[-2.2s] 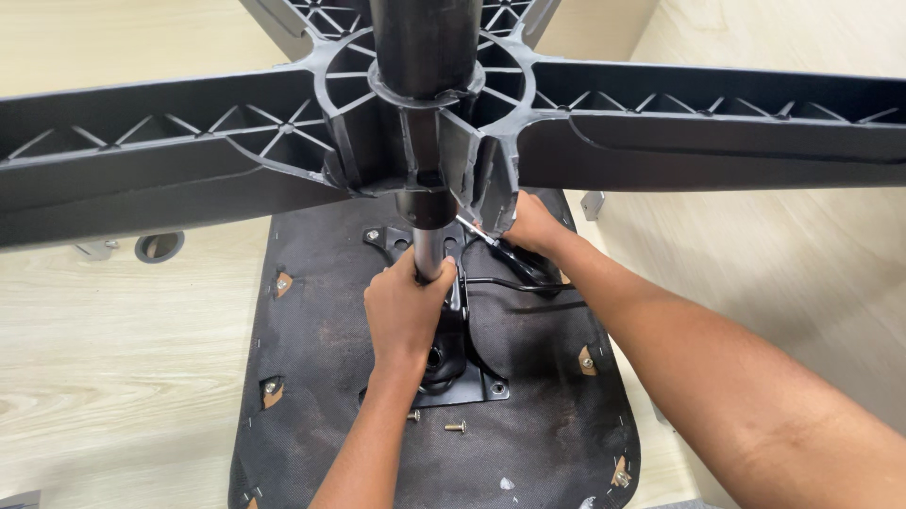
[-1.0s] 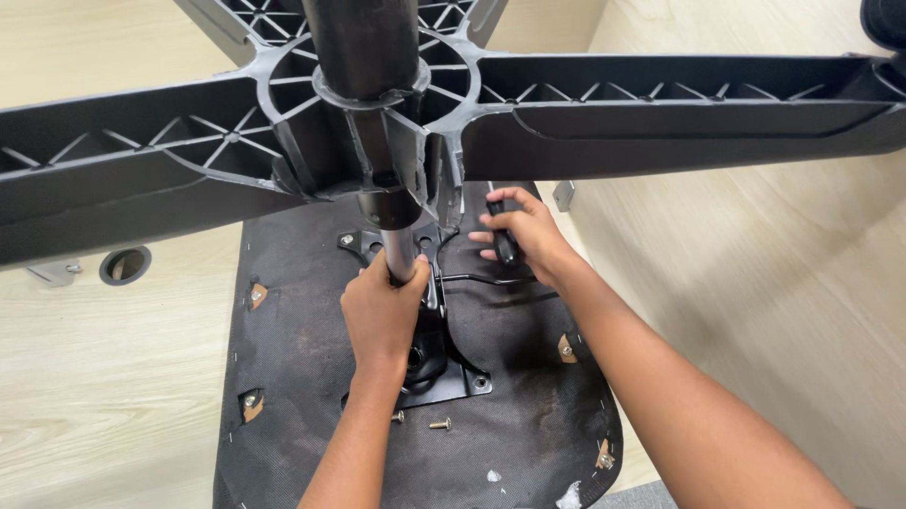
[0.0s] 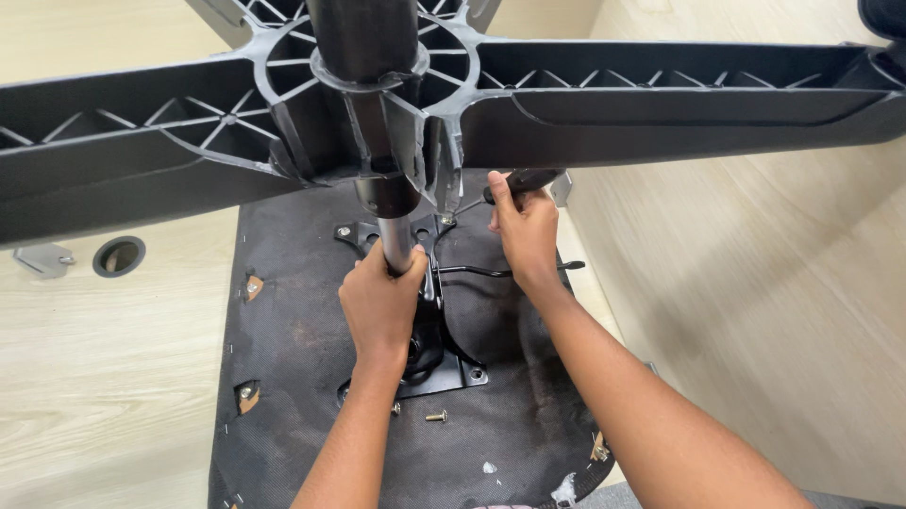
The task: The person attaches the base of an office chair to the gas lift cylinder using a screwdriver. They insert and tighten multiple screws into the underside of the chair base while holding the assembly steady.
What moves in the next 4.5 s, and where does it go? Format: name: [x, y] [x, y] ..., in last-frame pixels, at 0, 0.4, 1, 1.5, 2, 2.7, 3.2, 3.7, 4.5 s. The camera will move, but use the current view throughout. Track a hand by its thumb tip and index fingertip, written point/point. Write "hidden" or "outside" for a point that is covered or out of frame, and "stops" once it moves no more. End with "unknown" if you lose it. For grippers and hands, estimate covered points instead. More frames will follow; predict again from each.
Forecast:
black-handled screwdriver: [510, 185] [493, 177] [468, 177] hidden hidden hidden [492, 189] hidden hidden
right hand: [493, 176]/[491, 189] [464, 174]/[476, 175] [470, 162]/[477, 150] [469, 152]/[470, 143] [477, 138]/[476, 134] [478, 146]/[472, 135] [504, 136]/[498, 134] [451, 221]/[469, 202] [446, 223]/[450, 206]

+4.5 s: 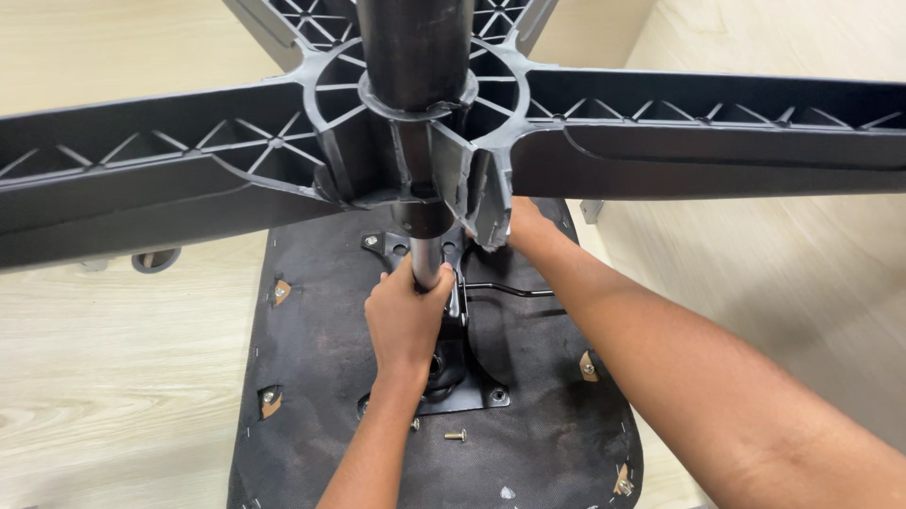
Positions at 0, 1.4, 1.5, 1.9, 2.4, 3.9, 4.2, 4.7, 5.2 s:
black-handled screwdriver: hidden hidden hidden [507, 221] [540, 233] [562, 250] [509, 220] [539, 296] [512, 356]
silver screw: hidden hidden hidden hidden hidden hidden hidden [479, 297] [443, 355]
left hand: [447, 265]/[433, 265] [444, 254]/[440, 272] [442, 251]/[432, 271] [442, 251]/[433, 273] [441, 253]/[433, 277] [443, 257]/[432, 278] [445, 258]/[436, 281] [466, 272]/[437, 261] [452, 378]/[440, 360]
right hand: [472, 235]/[477, 217] [488, 219]/[498, 208] [488, 229]/[502, 215] [491, 238]/[493, 204] [495, 182]/[518, 163] [468, 222]/[480, 220] [480, 224]/[492, 212] [489, 296]/[490, 295] [450, 355]/[453, 353]

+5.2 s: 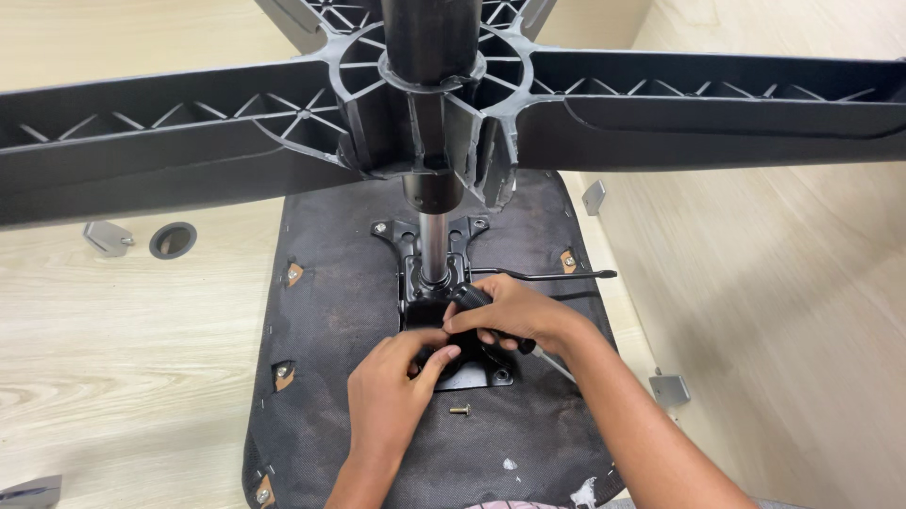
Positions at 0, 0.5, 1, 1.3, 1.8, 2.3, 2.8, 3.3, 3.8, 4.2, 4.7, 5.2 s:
black-handled screwdriver: [510, 329] [524, 302] [548, 224] [522, 189] [403, 210] [401, 204] [396, 192] stops
silver screw: [444, 332] [422, 389] [411, 398] stops
left hand: [454, 346]/[442, 330] [423, 393]/[428, 373] [428, 342]/[385, 299] [423, 319]/[388, 292] [421, 316]/[388, 284] [420, 316]/[403, 282] stops
right hand: [451, 328]/[454, 327] [466, 257]/[490, 274] [594, 173]/[576, 204] [503, 180]/[496, 179] [431, 210]/[437, 204] [432, 207]/[442, 197] [427, 195]/[420, 194] [434, 169]/[425, 175] [431, 197]/[424, 197] [437, 187]/[430, 190] [438, 196]/[430, 200] [430, 191]/[421, 195]

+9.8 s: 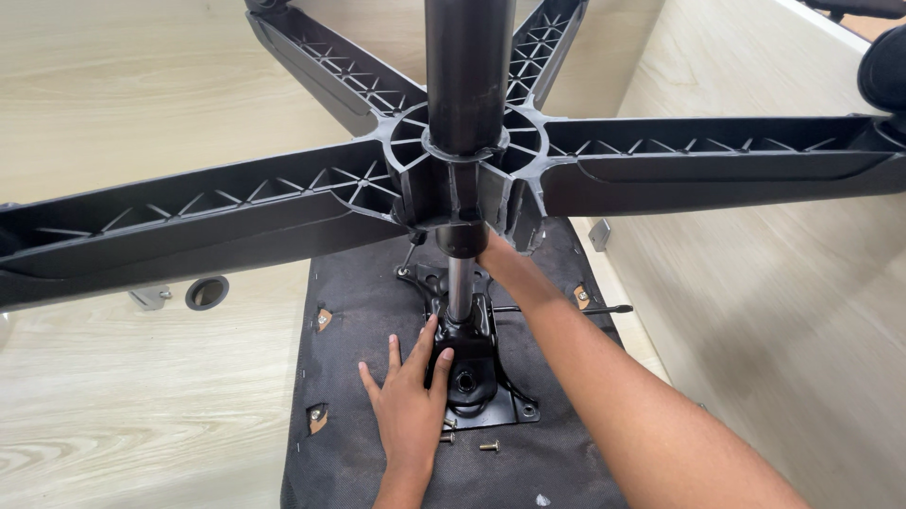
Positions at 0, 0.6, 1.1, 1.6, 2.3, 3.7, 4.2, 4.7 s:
right hand: [450, 217]/[441, 221] [448, 210]/[436, 212] [447, 230]/[441, 235] [459, 239]/[454, 239] [472, 236]/[461, 229] [460, 219]/[451, 217] [461, 223]/[453, 220] [452, 221]/[445, 217]

